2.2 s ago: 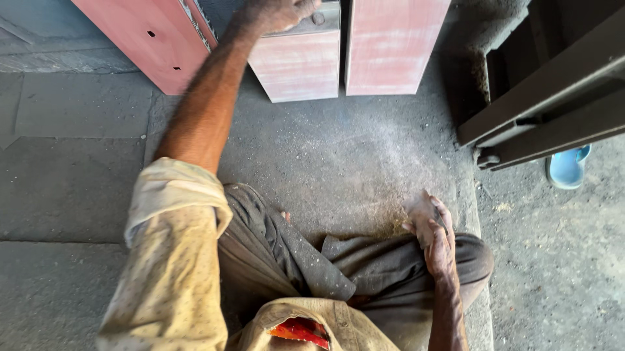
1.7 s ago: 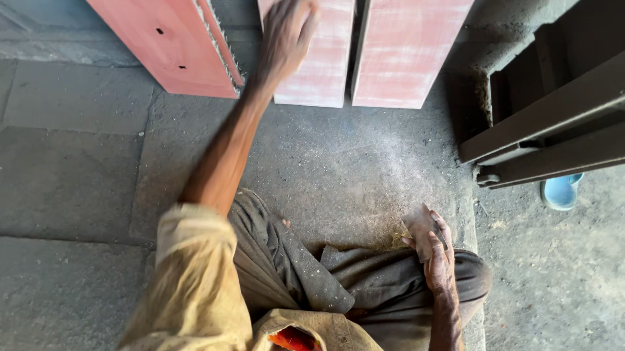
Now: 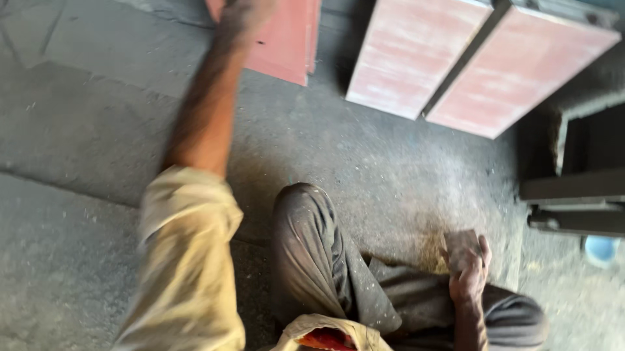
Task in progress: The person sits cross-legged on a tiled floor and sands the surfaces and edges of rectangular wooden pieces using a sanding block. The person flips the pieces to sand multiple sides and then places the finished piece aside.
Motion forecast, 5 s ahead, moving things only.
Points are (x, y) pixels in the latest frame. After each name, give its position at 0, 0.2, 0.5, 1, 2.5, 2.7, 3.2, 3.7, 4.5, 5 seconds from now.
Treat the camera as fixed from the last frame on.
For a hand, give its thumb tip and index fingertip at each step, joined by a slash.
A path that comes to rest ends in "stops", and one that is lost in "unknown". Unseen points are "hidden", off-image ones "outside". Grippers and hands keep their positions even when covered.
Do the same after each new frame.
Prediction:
salmon-red rectangular panel: hidden (274, 22) (326, 63) (469, 193) (578, 246) (583, 238) (585, 239) (601, 240) (557, 223) (614, 247)
folded sandpaper piece: (461, 248) (473, 242) (483, 234) (511, 256) (614, 238) (577, 231) (620, 230) (552, 200) (566, 194) (536, 211)
right hand: (459, 253)/(465, 244) (487, 252)/(499, 237) (489, 248)/(499, 228) (502, 259)/(522, 240) (568, 253)/(595, 233) (551, 257)/(563, 229) (551, 246)/(595, 230) (500, 246)/(573, 213) (521, 233)/(587, 211) (537, 252)/(585, 225)

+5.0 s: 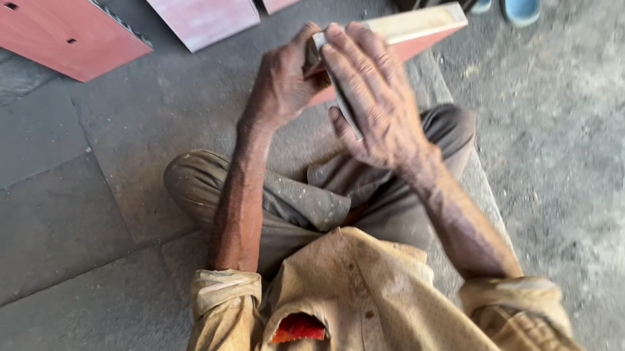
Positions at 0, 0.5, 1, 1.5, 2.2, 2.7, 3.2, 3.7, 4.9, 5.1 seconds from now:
salmon-red rectangular panel: (400, 41) (377, 59) (397, 46) (368, 52) (388, 56) (366, 65) (316, 77) (308, 84) (340, 89) (350, 79)
folded sandpaper piece: (330, 59) (328, 54) (326, 50) (322, 61) (317, 76) (437, 21) (429, 32) (422, 41) hidden hidden
left hand: (336, 66)/(318, 46) (341, 72)/(324, 50) (340, 66)/(329, 55) (326, 74)/(315, 58) (335, 86)/(326, 69) (324, 87)/(310, 71) (285, 91)/(265, 63) (363, 46)/(344, 3) (235, 102)/(257, 99) (239, 101)/(261, 97)
right hand: (371, 92)/(363, 41) (401, 62)/(411, 11) (369, 94)/(372, 45) (359, 93)/(356, 53) (352, 107)/(342, 68) (399, 72)/(407, 26) (403, 64)/(401, 17) (420, 84)/(436, 37) (379, 88)/(359, 58) (319, 104)/(287, 79)

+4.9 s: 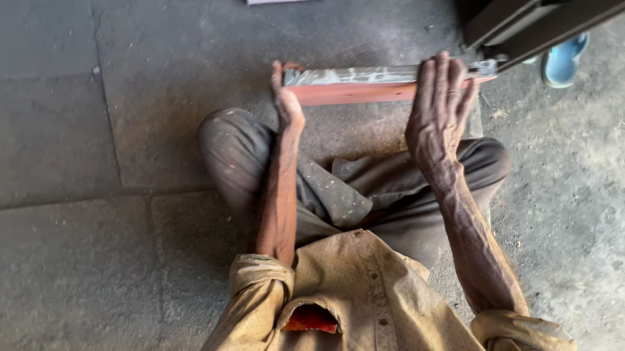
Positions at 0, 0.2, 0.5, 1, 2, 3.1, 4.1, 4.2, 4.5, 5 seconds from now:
salmon-red rectangular panel: (386, 86) (402, 80) (380, 76) (388, 68) (393, 72) (404, 66) (387, 65) (372, 66) (390, 64) (394, 64)
folded sandpaper piece: hidden hidden hidden hidden hidden (290, 74) hidden hidden hidden (424, 62)
left hand: (273, 66)/(296, 70) (278, 67)/(300, 69) (284, 62)/(308, 63) (286, 67)/(300, 60) (287, 56)/(308, 63) (314, 65)/(308, 59) (282, 55)/(292, 49) (287, 57)/(297, 48) (291, 55)/(303, 49) (370, 37)/(358, 40)
right hand: (436, 99)/(432, 63) (372, 96)/(352, 61) (366, 94)/(344, 56) (327, 98)/(291, 68) (357, 99)/(334, 65) (351, 94)/(327, 62) (406, 89)/(400, 54) (384, 89)/(374, 54) (388, 90)/(362, 51) (429, 86)/(424, 51)

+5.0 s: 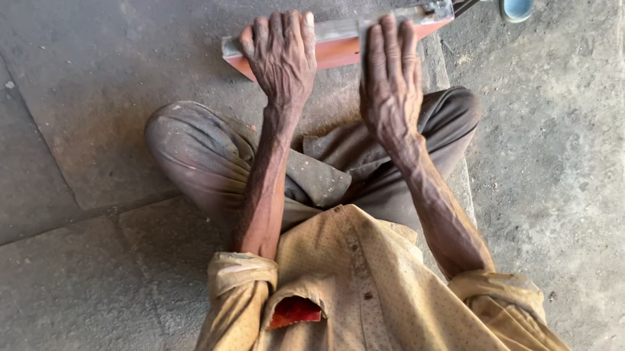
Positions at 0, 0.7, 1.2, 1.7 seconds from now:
folded sandpaper piece: (369, 37) (432, 12) (429, 17) (425, 17)
left hand: (308, 15)/(296, 20) (305, 12)/(293, 17) (301, 11)/(290, 18) (301, 14)/(288, 9)
right hand: (378, 62)/(367, 25) (441, 48)/(430, 17) (424, 39)/(426, 36) (430, 37)/(427, 41)

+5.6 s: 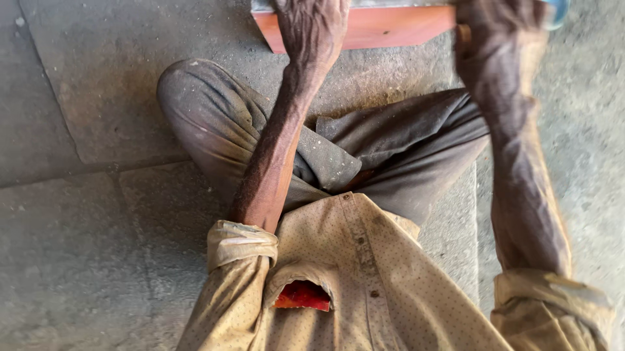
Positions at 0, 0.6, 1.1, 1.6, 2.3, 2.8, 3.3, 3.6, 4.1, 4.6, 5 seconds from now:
salmon-red rectangular panel: hidden hidden (379, 25) (376, 26) (380, 23) (380, 33) (377, 36) (380, 36) (385, 34) stops
folded sandpaper piece: hidden (484, 26) hidden hidden (546, 22) outside (500, 1) outside (476, 59) (454, 65) (452, 63)
right hand: (486, 25)/(473, 25) (497, 20)/(493, 20) (511, 19)/outside (514, 5)/outside (553, 15)/outside (474, 26)/outside (465, 26)/outside (447, 32)/outside (477, 35)/(479, 40) (471, 43)/(473, 44) (470, 44)/(467, 49)

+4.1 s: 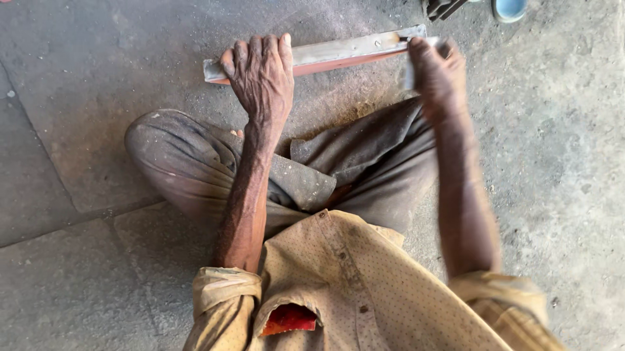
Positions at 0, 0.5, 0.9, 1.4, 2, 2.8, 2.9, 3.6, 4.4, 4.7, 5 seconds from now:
folded sandpaper piece: (416, 64) (397, 72) (395, 71) (398, 68) (398, 64) (428, 86) (439, 73) (424, 36) (432, 39) (407, 44) hidden
left hand: (284, 41)/(275, 49) (289, 45)/(279, 51) (289, 44)/(280, 46) (289, 43)/(278, 51) (285, 42)/(275, 49) (285, 35)/(274, 42) (285, 35)/(275, 43) (281, 33)/(270, 41) (277, 37)/(270, 24) stops
right hand: (409, 44)/(417, 45) (408, 50)/(412, 49) (406, 51)/(407, 55) (405, 49)/(409, 51) (406, 49)/(408, 56) (441, 88)/(444, 82) (454, 82)/(457, 68) (434, 73)/(420, 46) (429, 72)/(415, 41) (415, 64)/(411, 58) (403, 65)/(401, 69)

